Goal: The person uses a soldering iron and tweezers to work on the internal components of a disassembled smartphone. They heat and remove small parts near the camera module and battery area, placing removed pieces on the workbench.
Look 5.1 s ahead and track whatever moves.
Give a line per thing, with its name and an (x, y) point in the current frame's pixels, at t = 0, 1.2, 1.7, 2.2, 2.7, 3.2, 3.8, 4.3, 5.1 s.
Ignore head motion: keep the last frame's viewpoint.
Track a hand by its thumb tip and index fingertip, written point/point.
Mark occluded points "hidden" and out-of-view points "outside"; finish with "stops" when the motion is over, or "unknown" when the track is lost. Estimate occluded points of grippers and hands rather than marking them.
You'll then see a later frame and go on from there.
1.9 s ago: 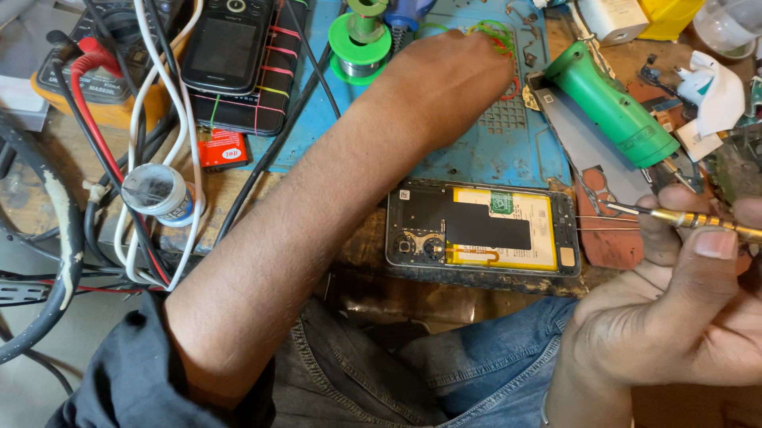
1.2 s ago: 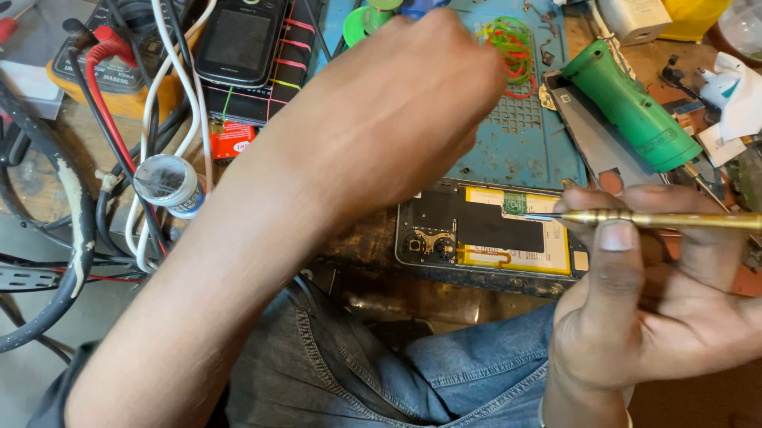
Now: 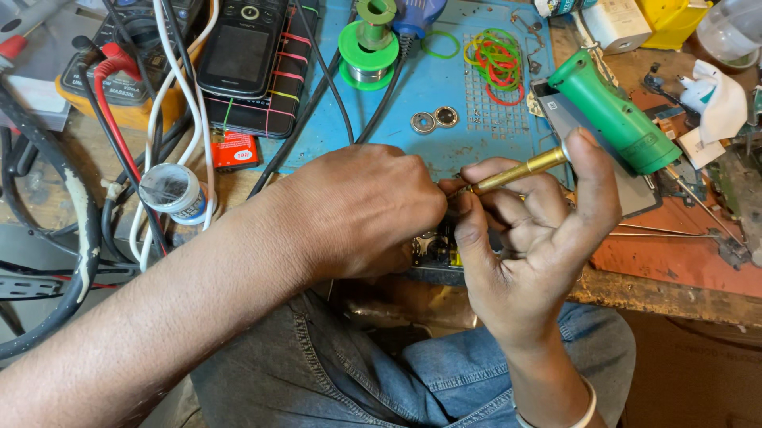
gold precision screwdriver: (510, 175) (566, 185) (560, 188) (552, 188) (559, 186) (555, 188) (558, 194) (659, 234) (536, 196)
left hand: (394, 238)/(397, 219) (415, 248)/(418, 214) (414, 254)/(420, 222) (411, 232)/(411, 207) (401, 199)/(411, 190) (352, 190)/(357, 186) (372, 212)/(363, 183) (435, 168)/(431, 145) (394, 179)/(395, 165)
right hand: (468, 199)/(578, 152) (522, 200)/(665, 181) (517, 202)/(659, 184) (516, 197)/(656, 181) (518, 199)/(657, 181) (517, 199)/(656, 180) (517, 204)/(660, 187) (608, 230)/outside (505, 215)/(651, 176)

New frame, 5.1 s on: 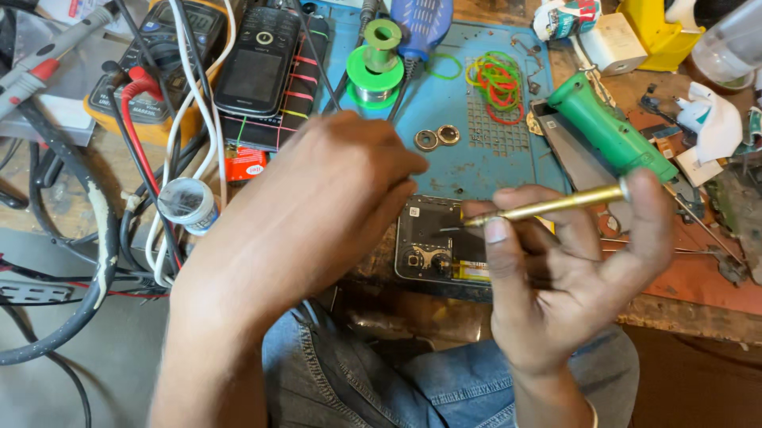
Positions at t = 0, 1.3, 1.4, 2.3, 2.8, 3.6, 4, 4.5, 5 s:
gold precision screwdriver: (538, 209) (419, 180) (421, 181) (474, 169) (503, 171) (503, 187) (663, 227) (708, 245) (593, 196)
left hand: (402, 190)/(403, 178) (381, 267)/(361, 158) (380, 267)/(360, 158) (382, 250)/(380, 250) (430, 237)/(441, 213) (402, 266)/(397, 232) (435, 199)/(430, 171) (475, 149)/(485, 135) (447, 108)/(440, 69)
right hand: (508, 227)/(650, 193) (409, 208)/(459, 139) (408, 207)/(460, 129) (457, 198)/(530, 148) (453, 208)/(555, 152) (470, 208)/(563, 154) (612, 228)/outside (673, 254)/outside (555, 216)/(706, 184)

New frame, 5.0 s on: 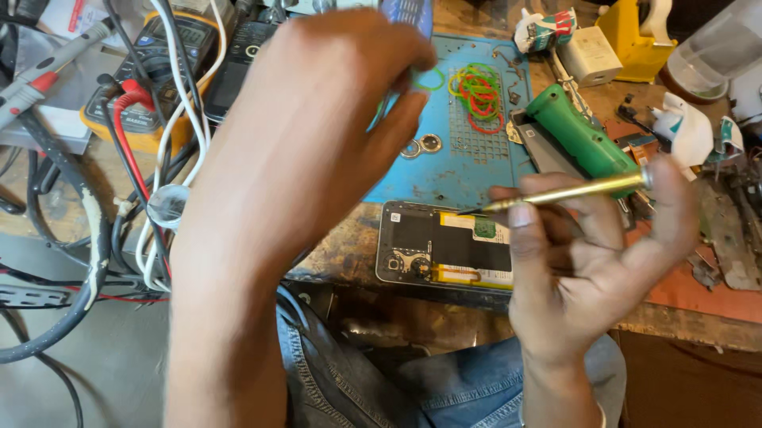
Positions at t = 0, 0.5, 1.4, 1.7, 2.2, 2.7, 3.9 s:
gold precision screwdriver: (560, 194) (442, 149) (610, 227) (537, 188) (494, 162) (593, 179) (440, 250)
left hand: (420, 111)/(412, 75) (393, 284)/(349, 163) (443, 291)/(419, 147) (440, 287)/(404, 137) (431, 282)/(393, 137) (432, 286)/(374, 125) (399, 272)/(343, 144)
right hand: (526, 213)/(658, 180) (425, 176)/(496, 111) (582, 245)/(618, 203) (512, 194)/(562, 176) (469, 169)/(516, 130) (575, 187)/(591, 145) (439, 283)/(462, 215)

